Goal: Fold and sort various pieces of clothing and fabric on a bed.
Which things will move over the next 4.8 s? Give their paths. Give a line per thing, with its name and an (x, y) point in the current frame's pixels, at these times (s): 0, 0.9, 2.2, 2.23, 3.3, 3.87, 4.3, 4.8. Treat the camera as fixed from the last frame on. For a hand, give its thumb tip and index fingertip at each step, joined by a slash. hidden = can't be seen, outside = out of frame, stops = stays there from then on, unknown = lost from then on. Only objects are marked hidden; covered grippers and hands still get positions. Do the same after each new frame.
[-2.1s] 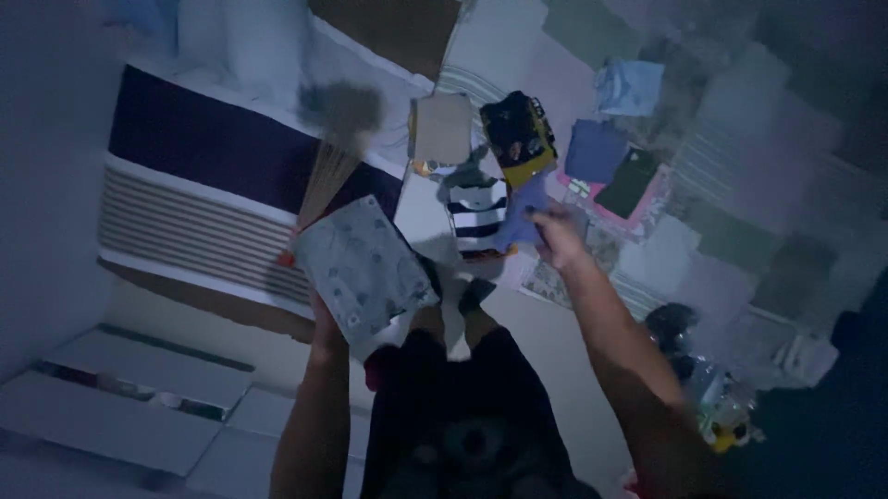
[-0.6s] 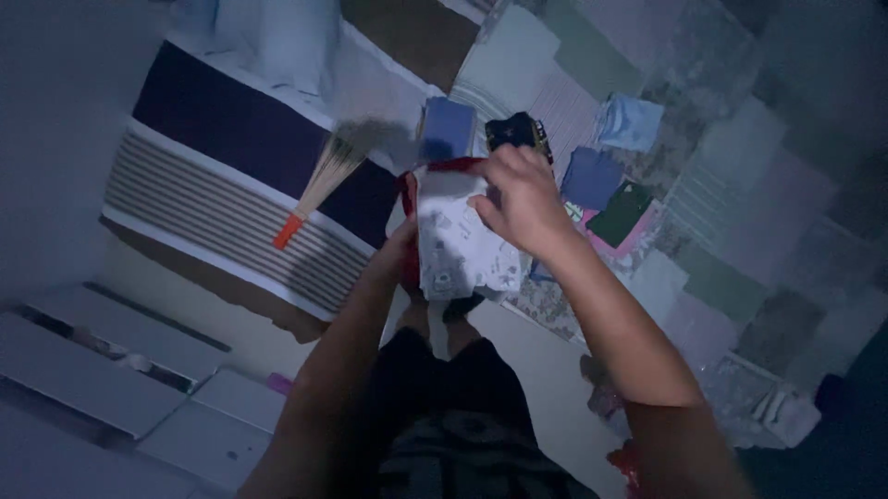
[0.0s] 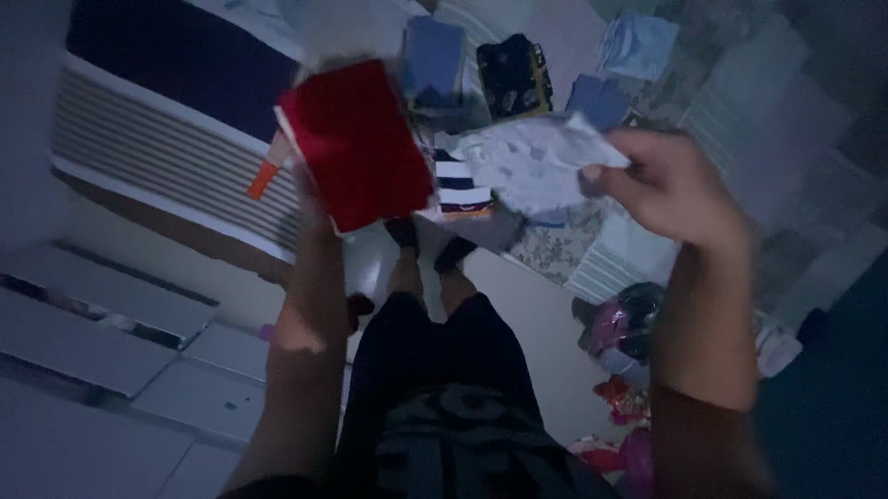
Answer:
white patterned shirt with gray collar: (534, 164) (473, 153) stops
red shirt with navy collar: (355, 144) (356, 181) (714, 453) (723, 457) (573, 406) (647, 350) (795, 412) (780, 336)
cream shirt with Baby label: hidden hidden (548, 331) (548, 333) (471, 281) (516, 282) (635, 278) (640, 256)
left hand: (298, 160)/(333, 130) (304, 184)/(333, 174) (553, 268)/(599, 250) (558, 268)/(603, 249) (487, 217)/(558, 207) (531, 233)/(576, 215) (623, 271)/(652, 270) (619, 236)/(636, 229)
right hand: (584, 173)/(588, 166) (476, 241)/(473, 236) (756, 346)/(746, 304) (772, 354)/(764, 310) (559, 402)/(598, 418) (697, 375)/(648, 339) (742, 405)/(736, 370) (754, 331)/(740, 312)

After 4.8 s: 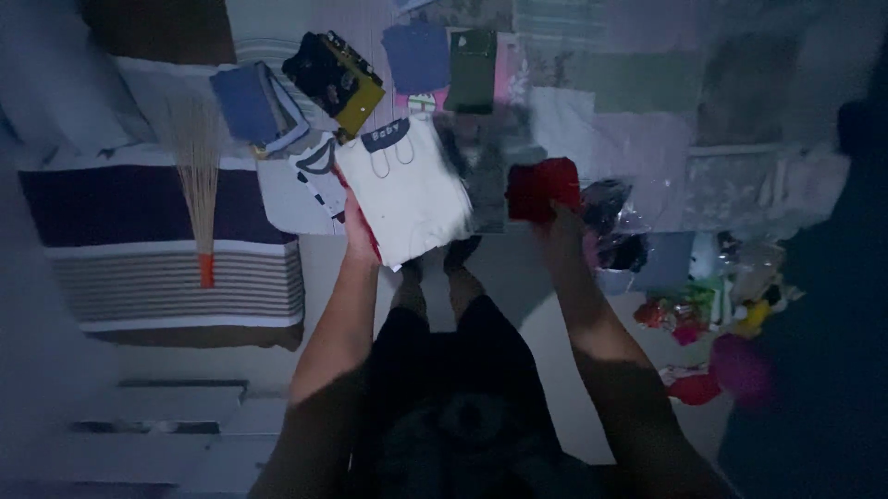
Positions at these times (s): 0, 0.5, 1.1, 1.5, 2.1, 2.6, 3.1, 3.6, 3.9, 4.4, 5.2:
red shirt with navy collar: (542, 190) (516, 154) (475, 123) (475, 123) (475, 123) (475, 123) hidden hidden hidden hidden hidden
cream shirt with Baby label: (404, 190) (386, 208) (438, 213) (452, 223) (558, 212) (528, 142) (499, 174) stops
white Pirates shirt: hidden hidden hidden hidden (393, 176) (383, 194) (431, 194) (437, 195) (414, 155) (421, 172) (508, 124)
left hand: (353, 187)/(387, 168) (346, 182)/(376, 167) (393, 182)/(418, 181) (410, 192)/(430, 204) (346, 171)/(369, 157) (341, 183)/(361, 169) (383, 176)/(411, 175) (385, 170)/(412, 178) (371, 168)/(398, 167) (374, 155)/(400, 148) (346, 187)/(369, 176)
right hand: (555, 194)/(547, 181) (528, 182)/(526, 174) (447, 153)/(453, 124) (440, 180)/(445, 153) (555, 190)/(558, 186) (531, 157)/(530, 160) (488, 171)/(491, 152) (441, 157)/(443, 142) (430, 199)/(418, 188) (433, 217)/(421, 210) (532, 137)/(526, 128)

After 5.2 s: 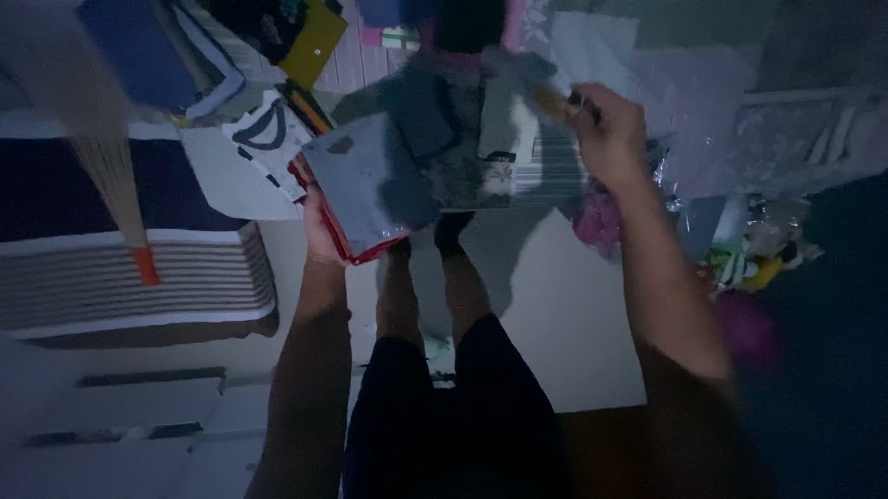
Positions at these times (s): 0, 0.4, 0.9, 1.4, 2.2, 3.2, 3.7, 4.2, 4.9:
white Pirates shirt: (534, 86) (544, 103) (476, 122) (476, 122) (476, 122) (476, 122) (476, 122) hidden hidden
folded gray shirt: (368, 183) (373, 179) (390, 165) (415, 147) (282, 221) (485, 237) (520, 143) (478, 142) (478, 142)
pink beanie: hidden hidden hidden hidden (202, 262) (407, 309) (436, 345) (457, 293) (458, 306)
folded orange cloth: hidden hidden hidden (336, 144) (143, 302) (373, 343) (418, 382) (426, 331) (437, 317)
folded plain red cloth: hidden hidden hidden hidden (90, 284) (341, 331) (385, 373) (391, 322) (392, 339)
left hand: (312, 185)/(343, 163) (316, 179)/(351, 159) (325, 168)/(351, 140) (326, 154)/(373, 131) (80, 278)/(155, 217) (349, 341)/(376, 298) (394, 376)/(398, 342) (408, 333)/(418, 293) (414, 340)/(445, 296)
right hand: (576, 112)/(567, 98) (569, 98)/(560, 85) (506, 199)/(509, 202) (440, 183)/(433, 148) (177, 343)/(165, 316) (511, 279)/(494, 260) (540, 162)/(526, 144) (524, 271)/(517, 251) (478, 313)/(473, 306)

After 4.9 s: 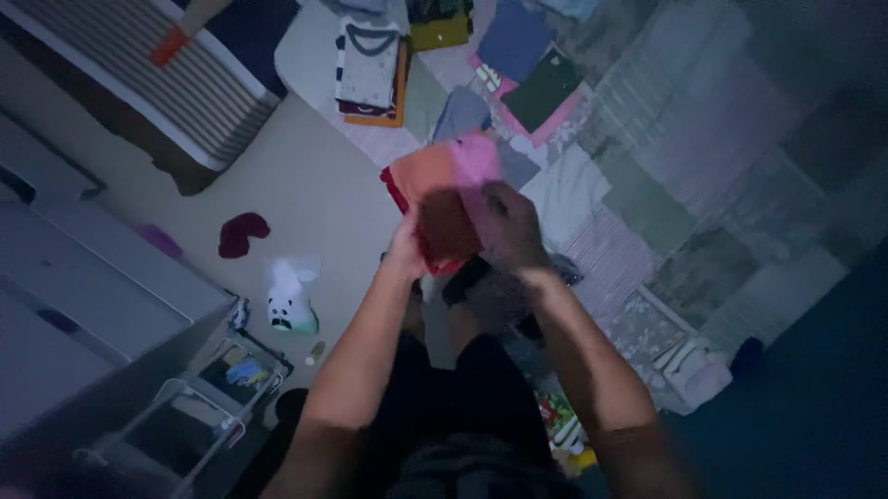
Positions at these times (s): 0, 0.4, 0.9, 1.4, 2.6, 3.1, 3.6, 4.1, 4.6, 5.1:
pink beanie: (479, 180) (628, 151) (521, 154) (485, 199) (550, 160) (580, 128) (563, 88) stops
folded orange cloth: (437, 201) (399, 189) (447, 197) (422, 192) (420, 111) (445, 127) (490, 112) (515, 71) (525, 99) (633, 130)
folded plain red cloth: (394, 190) (387, 257) (453, 263) (401, 259) (378, 93) (407, 110) (445, 93) (465, 83) (483, 99) (455, 68)
left hand: (411, 200)/(452, 194) (361, 195)/(392, 172) (432, 199)/(476, 175) (379, 190)/(425, 176) (395, 112)/(413, 114) (421, 126)/(435, 128) (458, 116)/(472, 121) (480, 86)/(502, 102) (487, 102)/(496, 116) (437, 47)/(470, 58)
right hand: (485, 198)/(482, 196) (679, 163)/(644, 133) (530, 241)/(518, 203) (519, 224)/(507, 198) (563, 162)/(560, 153) (595, 131)/(590, 119) (556, 145)/(554, 141) (500, 104)/(509, 97) (529, 102)/(530, 101) (680, 154)/(660, 119)

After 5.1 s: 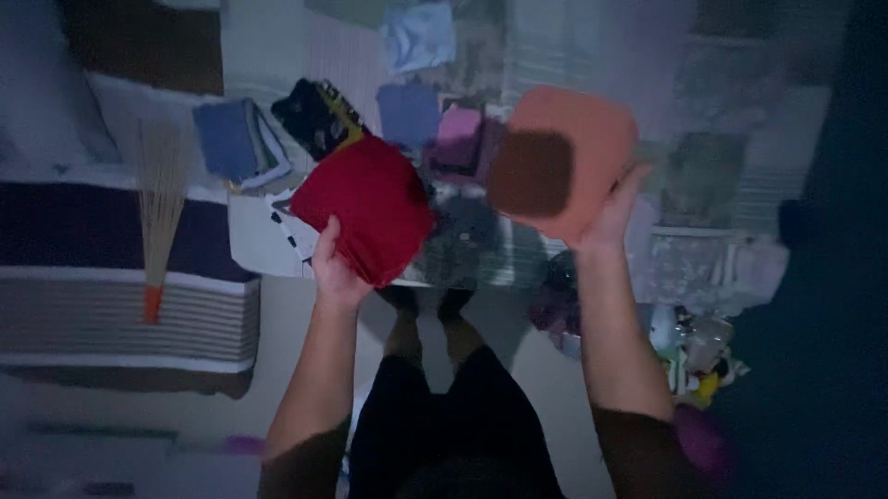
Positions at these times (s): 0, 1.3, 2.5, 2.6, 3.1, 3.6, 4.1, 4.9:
folded orange cloth: (562, 164) (638, 187) hidden hidden (566, 205) hidden hidden hidden
folded plain red cloth: (365, 208) (402, 216) (490, 174) (499, 179) (570, 216) (549, 167) stops
left hand: (334, 216)/(372, 197) (408, 262)/(428, 228) (444, 301)/(512, 270) (474, 302)/(532, 270) (492, 305)/(495, 272) (392, 338)/(385, 310) (384, 325)/(377, 294) (373, 467)/(372, 418)
right hand: (622, 163)/(580, 139) (612, 199)/(617, 180) (555, 431)/(543, 397) (604, 410)/(595, 341) (613, 234)/(612, 229) (511, 248)/(523, 228) (510, 276)/(518, 246) (550, 444)/(562, 406)

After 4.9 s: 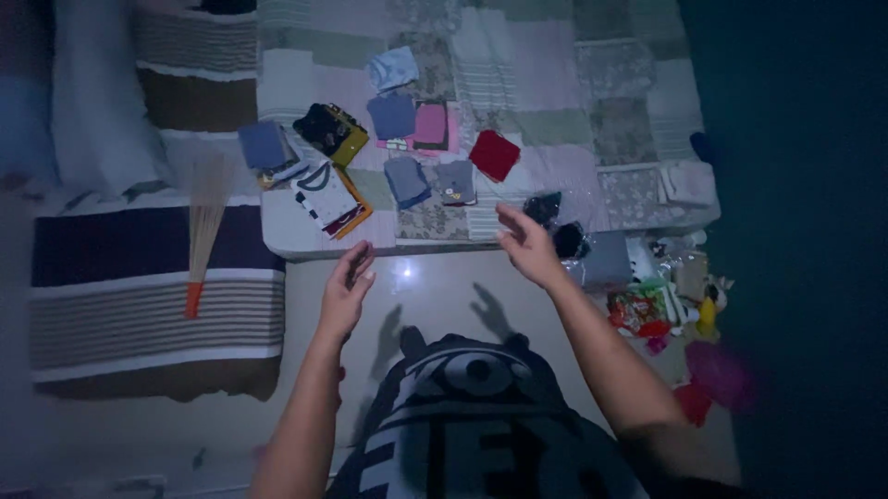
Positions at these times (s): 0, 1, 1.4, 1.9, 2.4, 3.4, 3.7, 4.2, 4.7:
clear plastic bag of clothes: (555, 226) (555, 226) (555, 226) (577, 229) (578, 220) (562, 234) (555, 241) (589, 198) (572, 174)
black garment: hidden hidden hidden hidden hidden (588, 226) (602, 213) (634, 203) (598, 187)
left hand: (373, 276)/(365, 244) (618, 225)/(613, 200) (604, 228)/(595, 212) (581, 213)/(557, 202) (575, 188)/(572, 188) (530, 234)/(533, 235) (536, 247)/(531, 243) (574, 195)/(560, 196) (551, 185)/(546, 187)
right hand: (500, 235)/(500, 207) (673, 236)/(674, 217) (660, 251)/(657, 243) (593, 240)/(591, 232) (585, 201)/(584, 202) (586, 231)/(593, 229) (595, 216)/(601, 212) (601, 196)/(608, 195) (606, 182)/(610, 193)

